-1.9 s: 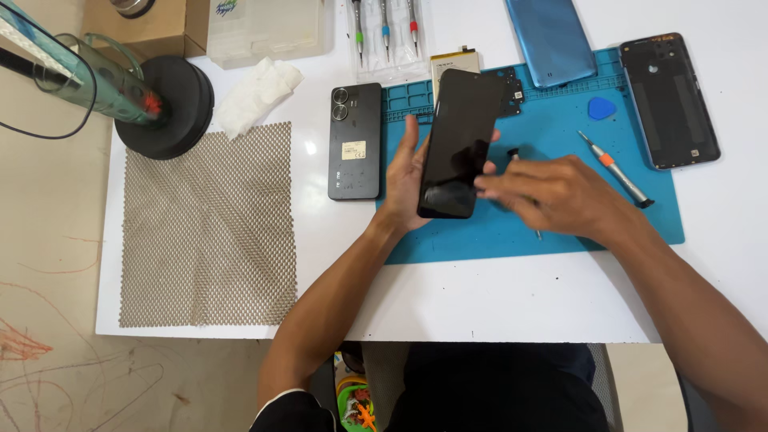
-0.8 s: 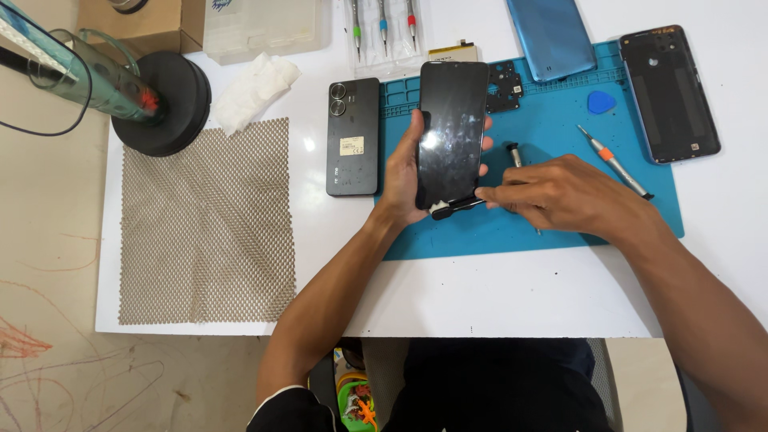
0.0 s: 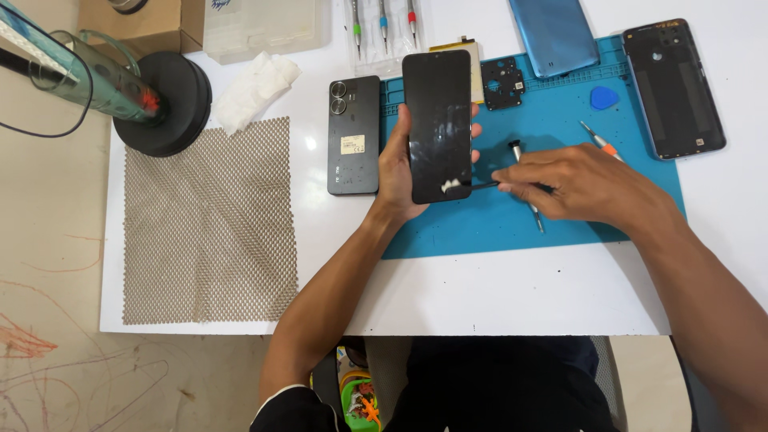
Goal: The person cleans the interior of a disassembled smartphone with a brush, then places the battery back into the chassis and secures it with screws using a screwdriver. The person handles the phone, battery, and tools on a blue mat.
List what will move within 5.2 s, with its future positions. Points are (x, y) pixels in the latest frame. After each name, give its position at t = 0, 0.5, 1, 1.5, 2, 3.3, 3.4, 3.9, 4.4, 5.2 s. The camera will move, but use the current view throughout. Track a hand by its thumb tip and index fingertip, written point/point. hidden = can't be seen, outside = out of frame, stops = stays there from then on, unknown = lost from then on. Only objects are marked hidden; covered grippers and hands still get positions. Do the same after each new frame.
disassembled smartphone chassis with black screen: (438, 126) (442, 127) (428, 118) (448, 128) (447, 130) (463, 141) (465, 144) (480, 150) (482, 134) (487, 124)
black toothbrush: (497, 184) (518, 132) (503, 185) (529, 157) (528, 137) (660, 65) (648, 72) stops
left hand: (400, 108)/(461, 99) (404, 109)/(464, 97) (384, 103)/(449, 80) (406, 115)/(468, 94) (410, 112)/(469, 97) (435, 117)/(484, 104) (438, 116)/(489, 105) (450, 126)/(504, 126) (489, 151)/(496, 108) (486, 177)/(465, 114)
right hand: (510, 194)/(503, 186) (526, 144)/(521, 129) (522, 187)/(515, 187) (536, 162)/(537, 152) (533, 148)/(528, 133) (613, 90)/(634, 70) (599, 86)/(620, 62) (497, 162)/(525, 77) (579, 88)/(519, 103) (589, 84)/(544, 84)

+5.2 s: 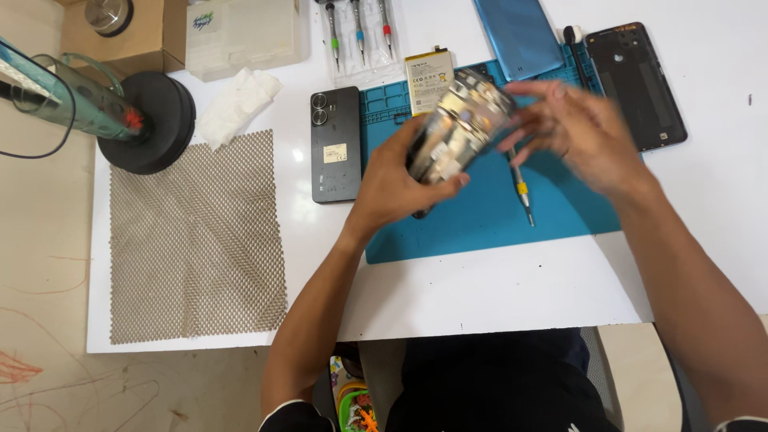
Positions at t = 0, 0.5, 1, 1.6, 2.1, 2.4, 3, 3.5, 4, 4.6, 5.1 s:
disassembled smartphone chassis with black screen: (458, 134) (423, 116) (359, 102) (358, 105) (353, 104) (353, 104) (352, 106) (363, 101) (368, 97) (383, 102) (392, 107)
black toothbrush: (580, 72) (582, 79) (512, 150) (474, 135) (467, 142) (406, 216) (421, 194) (462, 173) (478, 191) (510, 147) (509, 140)
left hand: (461, 184)/(438, 125) (440, 141)/(407, 110) (377, 113)/(370, 96) (374, 114)/(367, 92) (367, 113)/(364, 92) (367, 114)/(363, 94) (367, 115)/(363, 96) (377, 113)/(371, 96) (382, 115)/(378, 97) (394, 123)/(387, 103) (403, 127)/(396, 107)
right hand: (549, 93)/(510, 94) (580, 98)/(592, 81) (512, 159)/(499, 148) (496, 148)/(476, 130) (491, 156)/(471, 140) (439, 220)/(414, 212) (451, 203)/(425, 195) (496, 186)/(465, 176) (514, 200)/(474, 190) (547, 166)/(518, 151) (545, 160)/(517, 143)

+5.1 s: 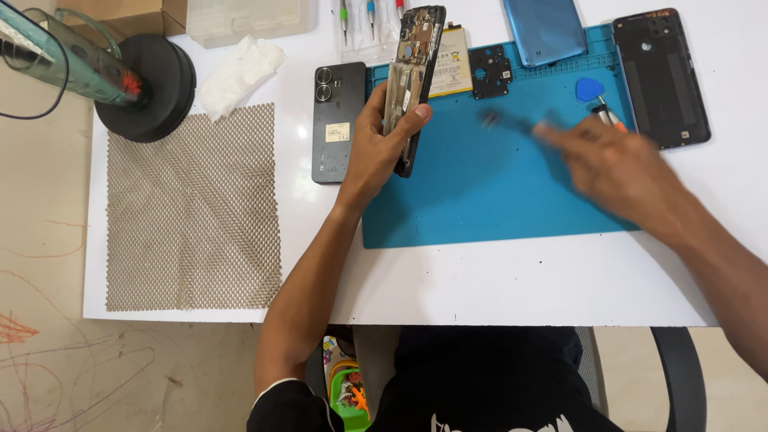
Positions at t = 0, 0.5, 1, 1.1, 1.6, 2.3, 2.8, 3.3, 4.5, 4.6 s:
disassembled smartphone chassis with black screen: (414, 88) (421, 93) (427, 96) (428, 96) (436, 101) (438, 100) (440, 101) (442, 103) (445, 107) (447, 107)
black toothbrush: (536, 131) (536, 161) (522, 163) (560, 120) (549, 148) (624, 85) (607, 88) (642, 111) (593, 105) (568, 119)
left hand: (424, 110)/(417, 88) (432, 114)/(420, 90) (439, 118)/(426, 91) (439, 118)/(426, 93) (447, 123)/(434, 94) (450, 125)/(434, 96) (450, 127)/(435, 97) (452, 129)/(437, 99) (458, 134)/(437, 97) (458, 133)/(437, 97)
right hand: (569, 155)/(541, 134) (569, 181)/(539, 165) (549, 186)/(520, 167) (584, 143)/(563, 119) (584, 162)/(556, 149) (647, 102)/(637, 87) (624, 110)/(617, 92) (651, 121)/(633, 108) (608, 120)/(595, 105) (586, 139)/(571, 120)

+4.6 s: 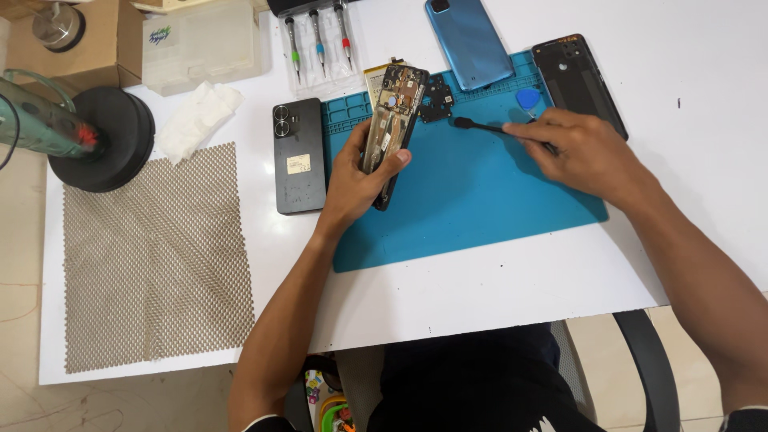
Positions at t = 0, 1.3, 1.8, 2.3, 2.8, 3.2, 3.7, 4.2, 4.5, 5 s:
disassembled smartphone chassis with black screen: (395, 131) (397, 134) (397, 132) (377, 123) (386, 123) stops
black toothbrush: (506, 131) (522, 158) (542, 140) (455, 142) (458, 139) (482, 145) (452, 153) (521, 118) (458, 168) (498, 120)
left hand: (407, 154)/(386, 121) (410, 156)/(385, 120) (410, 155)/(385, 120) (386, 138)/(384, 123) (392, 141)/(387, 120) (392, 142)/(385, 123) (394, 141)/(387, 122) stops
right hand: (525, 147)/(509, 132) (542, 168)/(525, 157) (560, 155)/(550, 141) (489, 165)/(459, 140) (486, 165)/(458, 139) (508, 171)/(484, 146) (484, 177)/(454, 154) (542, 146)/(523, 121) (491, 192)/(463, 172) (521, 141)/(501, 119)

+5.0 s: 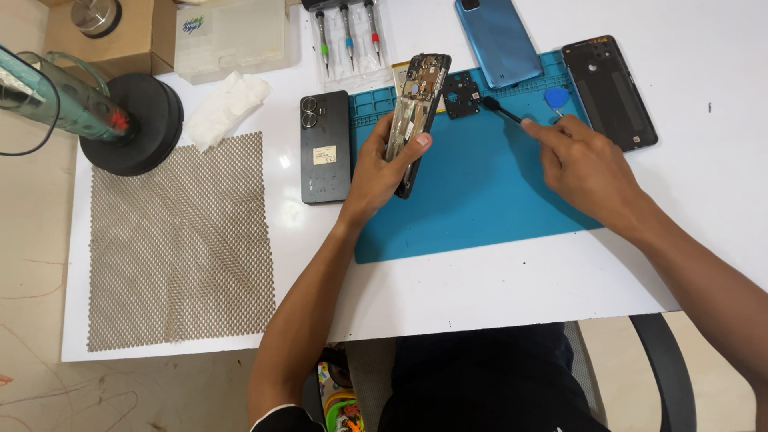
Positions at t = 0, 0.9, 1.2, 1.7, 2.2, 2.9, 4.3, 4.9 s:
black toothbrush: (524, 124) (568, 120) (569, 122) (563, 132) (593, 125) (598, 137) (632, 111) (633, 96)
silver screwdriver with yellow band: (588, 145) (588, 145) (588, 145) (588, 145) (588, 145) (588, 145) (630, 106) (621, 95)
silver screwdriver with orange band: (589, 145) (589, 145) (589, 145) (589, 145) (589, 145) (589, 145) (635, 102) (630, 93)
blue plastic pry pick: (556, 97) (559, 99) (572, 99) stops
right hand: (546, 145)/(527, 123) (587, 141)/(572, 119) (590, 146)/(574, 122) (588, 161)/(568, 139) (613, 151)/(596, 125) (618, 168)/(603, 142) (618, 130)/(635, 126) (620, 116)/(640, 120)

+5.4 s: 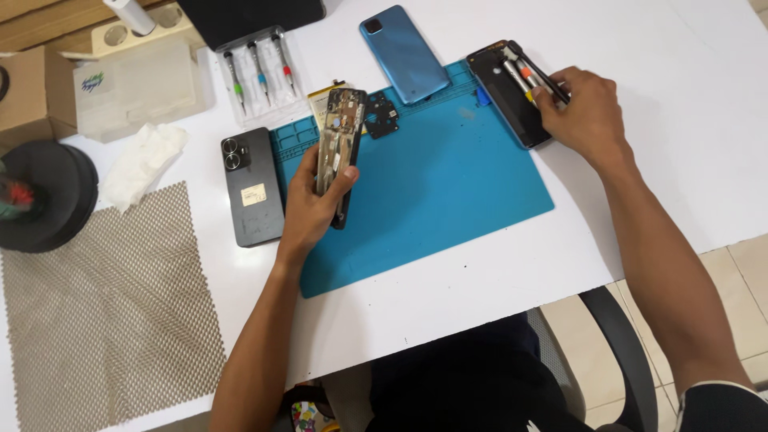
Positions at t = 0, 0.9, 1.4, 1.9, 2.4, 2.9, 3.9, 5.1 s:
disassembled smartphone chassis with black screen: (340, 154) (336, 157) (335, 194) (341, 277) (321, 296) (345, 221) (368, 160) (404, 142)
black toothbrush: (544, 77) (554, 72) (493, 94) (503, 89) (497, 68) (503, 65) (519, 134) (529, 141)
silver screwdriver with yellow band: (524, 88) (563, 89) (568, 94) stops
silver screwdriver with orange band: (533, 79) (576, 84) stops
blue plastic pry pick: (481, 97) (481, 97) (482, 101) (487, 105) (483, 79) (488, 84) stops
black phone back cover: (514, 95) (560, 97) stops
left hand: (354, 169)/(341, 145) (352, 171)/(339, 147) (356, 209)/(340, 188) (344, 281)/(350, 247) (311, 312)/(343, 260) (334, 234)/(373, 196) (347, 167)/(398, 141) (381, 147)/(436, 129)
right hand: (536, 93)/(551, 83) (553, 85)/(562, 78) (481, 115)/(498, 103) (493, 107)/(507, 100) (490, 81)/(490, 89) (506, 71)/(503, 70) (534, 144)/(524, 137) (548, 152)/(544, 142)

